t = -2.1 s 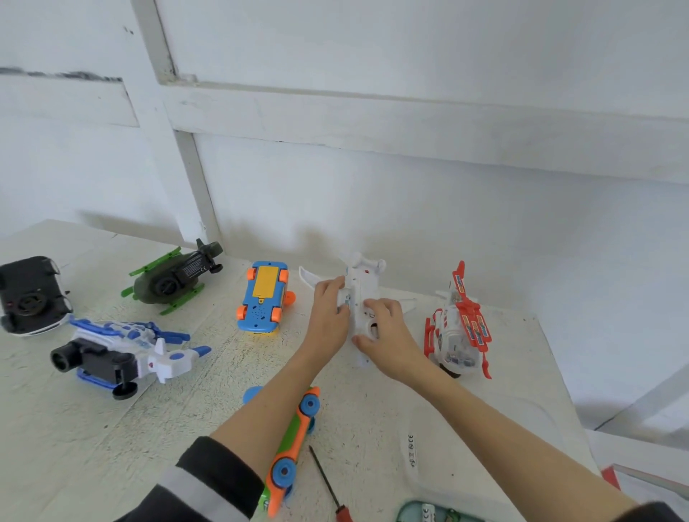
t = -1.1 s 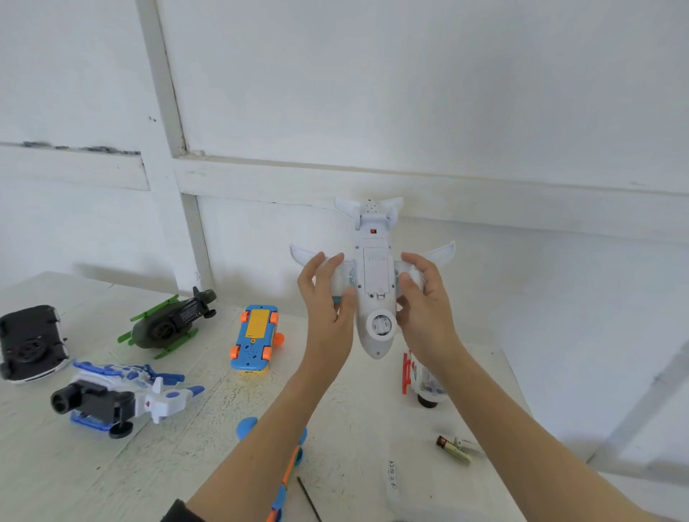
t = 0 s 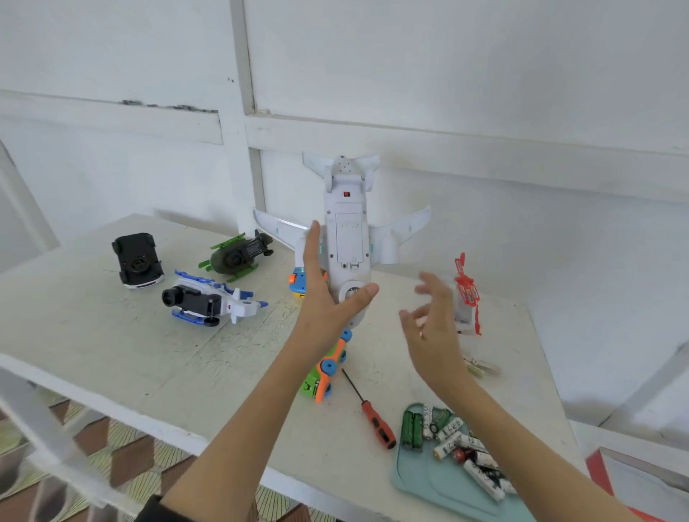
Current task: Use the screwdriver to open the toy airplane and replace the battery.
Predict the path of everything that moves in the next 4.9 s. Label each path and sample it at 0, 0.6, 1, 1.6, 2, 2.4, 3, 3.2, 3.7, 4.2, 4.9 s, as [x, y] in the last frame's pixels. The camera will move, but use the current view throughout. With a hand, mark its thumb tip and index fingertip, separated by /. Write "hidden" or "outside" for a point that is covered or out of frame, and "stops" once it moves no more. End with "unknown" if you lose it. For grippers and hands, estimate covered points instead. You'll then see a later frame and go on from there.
white toy airplane: [348, 237] [356, 242] [358, 231] [358, 218] [379, 230] [379, 228] [386, 226] stops
red-handled screwdriver: [367, 407] [367, 404] [373, 369] [451, 267] [432, 265] [433, 264] [433, 257] [436, 255] [442, 256] stops
white battery cover: [349, 238] [358, 243] [360, 231] [360, 218] [381, 230] [381, 228] [391, 228] [386, 226] stops
left hand: [383, 284]/[321, 220] [379, 285]/[336, 230] [380, 273]/[337, 220] [379, 257]/[341, 205] [397, 272]/[360, 215] [402, 270]/[363, 212] [399, 272]/[373, 212] [405, 266]/[369, 207] [402, 268]/[370, 219] [405, 265]/[370, 217] [410, 262]/[369, 211]
right hand: [401, 306]/[414, 269] [356, 423]/[359, 382] [378, 362]/[375, 359] [475, 260]/[467, 277] [448, 261]/[438, 260] [448, 261]/[441, 259] [442, 251]/[439, 255] [450, 249]/[444, 254] [454, 250]/[450, 254] stops

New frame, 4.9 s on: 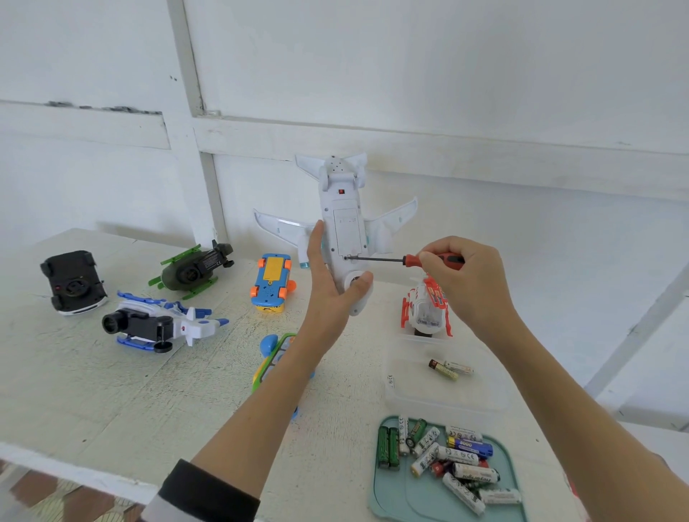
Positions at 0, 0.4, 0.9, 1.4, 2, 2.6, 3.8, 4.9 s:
red-handled screwdriver: [408, 260] [395, 266] [393, 270] [393, 264] [388, 271] [390, 267] [389, 273] [401, 276]
white battery cover: [347, 230] [354, 237] [353, 244] [350, 241] [342, 242] [344, 240] [339, 233] [334, 228]
left hand: [373, 271]/[327, 218] [368, 283]/[336, 226] [367, 288]/[333, 227] [372, 283]/[333, 222] [367, 284]/[326, 227] [368, 283]/[328, 224] [362, 274]/[321, 219] [349, 271]/[314, 221]
right hand: [423, 255]/[415, 260] [402, 252]/[415, 265] [399, 238]/[410, 255] [400, 251]/[405, 247] [383, 257]/[402, 250] [397, 262]/[395, 245] [383, 256]/[391, 270] [398, 270]/[399, 274]

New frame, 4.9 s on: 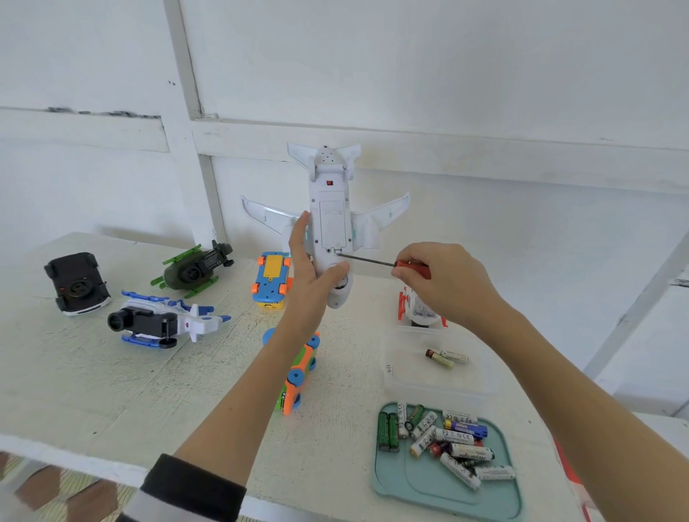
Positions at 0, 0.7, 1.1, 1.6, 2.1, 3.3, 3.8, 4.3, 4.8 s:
white toy airplane: [332, 223] [334, 224] [334, 221] [332, 226] [341, 236] [377, 289] stops
red-handled screwdriver: [396, 266] [403, 267] [401, 266] [413, 273] [409, 276] [418, 321] stops
white battery cover: [333, 223] [334, 222] [334, 218] [332, 225] [343, 234] [378, 286] stops
left hand: [348, 263]/[313, 216] [351, 264]/[319, 212] [349, 263]/[322, 215] [349, 265]/[320, 219] [358, 273]/[350, 233] [381, 315]/[368, 271] [377, 319]/[374, 276] [374, 318]/[374, 276] [372, 315]/[376, 277]
right hand: [393, 260]/[395, 264] [402, 264]/[403, 270] [404, 262]/[402, 271] [417, 273]/[413, 278] [410, 278]/[410, 282] [410, 314]/[376, 287] [409, 316]/[373, 287] [407, 311]/[371, 287] [404, 310]/[370, 283]

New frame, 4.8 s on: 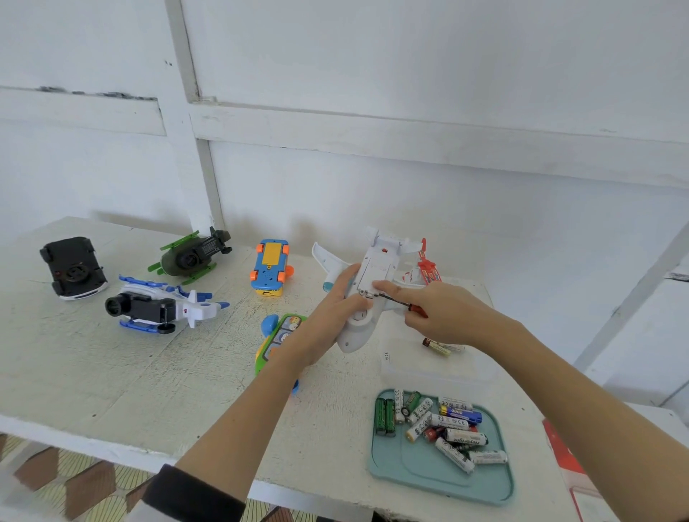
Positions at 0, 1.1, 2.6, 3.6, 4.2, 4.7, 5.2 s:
white toy airplane: [374, 278] [348, 266] [340, 245] [425, 270] [424, 249] [422, 246] [415, 253]
red-handled screwdriver: [412, 308] [412, 283] [413, 346] [489, 263] [472, 284] [462, 284] [470, 283]
white battery cover: [376, 274] [367, 263] [339, 380] stops
black and white AA battery: hidden [354, 264] [346, 245] [428, 274] [428, 250] [427, 246] [419, 253]
black and white AA battery: hidden [345, 261] [335, 243] [423, 268] [419, 245] [418, 244] [410, 250]
left hand: [371, 303]/[376, 266] [355, 286]/[347, 250] [355, 274]/[332, 229] [416, 311]/[425, 251] [429, 294]/[415, 230] [442, 288]/[411, 228] [426, 294]/[405, 235]
right hand: [403, 299]/[370, 272] [407, 279]/[371, 255] [413, 357]/[421, 353] [492, 262]/[522, 263] [472, 280]/[503, 293] [458, 276]/[473, 296] [467, 278]/[483, 297]

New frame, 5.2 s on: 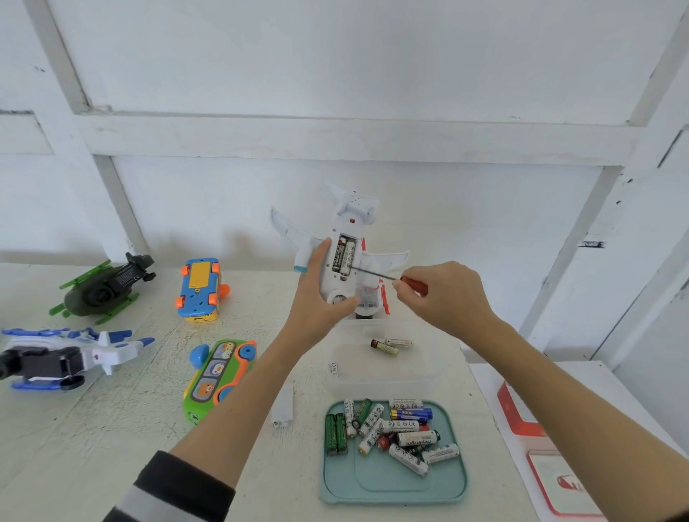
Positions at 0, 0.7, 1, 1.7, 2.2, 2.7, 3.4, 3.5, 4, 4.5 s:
white toy airplane: [344, 257] [360, 274] [364, 283] [358, 271] [360, 274] [365, 278] [373, 284] [374, 289] [366, 277] [359, 269]
red-handled screwdriver: [402, 281] [409, 268] [415, 279] [410, 271] [415, 272] [431, 279] [420, 275] [420, 277] [418, 282] [393, 294]
black and white AA battery: [349, 256] [364, 279] [367, 293] [364, 273] [365, 275] [368, 285] [376, 293] [377, 297] [379, 363] [379, 363]
black and white AA battery: [339, 254] [359, 274] [363, 288] [355, 268] [356, 272] [364, 278] [372, 289] [373, 293] [364, 278] [356, 267]
left hand: [361, 298]/[332, 239] [350, 314]/[356, 255] [345, 324]/[364, 267] [363, 315]/[352, 254] [359, 321]/[351, 260] [348, 322]/[363, 263] [346, 326]/[375, 270] [347, 328]/[377, 273] [358, 323]/[366, 261] [359, 316]/[351, 253]
right hand: [398, 276]/[416, 293] [411, 260]/[429, 276] [419, 272]/[440, 278] [407, 266]/[425, 286] [411, 270]/[434, 288] [431, 276]/[454, 289] [419, 268]/[444, 276] [421, 272]/[445, 279] [409, 278]/[426, 288] [395, 291]/[409, 299]

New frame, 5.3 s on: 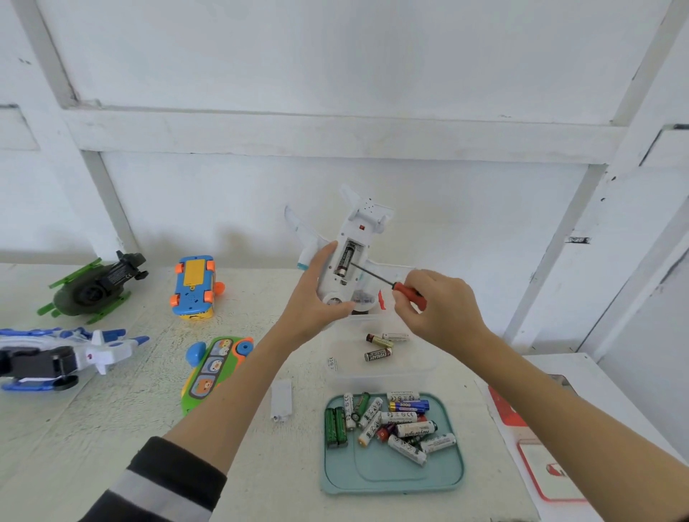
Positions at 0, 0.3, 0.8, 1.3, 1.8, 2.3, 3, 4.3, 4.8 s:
white toy airplane: [348, 259] [357, 267] [370, 270] [369, 270] [293, 255] [233, 267] [248, 280] [311, 273] [312, 283]
red-handled screwdriver: [396, 286] [402, 267] [425, 271] [431, 273] [362, 298] [285, 426] [272, 461] [267, 449] [267, 449]
black and white AA battery: [346, 259] [355, 267] [369, 272] [386, 363] stops
white AA battery: [370, 428] [370, 428] [370, 428] [370, 428] [370, 428] hidden hidden [351, 319] [317, 277]
left hand: [355, 305]/[340, 244] [355, 313]/[355, 250] [353, 313]/[370, 253] [355, 313]/[370, 253] [308, 301]/[280, 240] [256, 317]/[214, 255] [274, 331]/[229, 261] [335, 321]/[293, 257] [332, 331]/[296, 269]
right hand: [399, 287]/[415, 301] [406, 266]/[423, 277] [430, 269]/[447, 277] [432, 272]/[450, 282] [368, 299]/[368, 308] [297, 418]/[295, 411] [296, 440]/[275, 424] [363, 331]/[359, 319] [331, 283]/[331, 278]

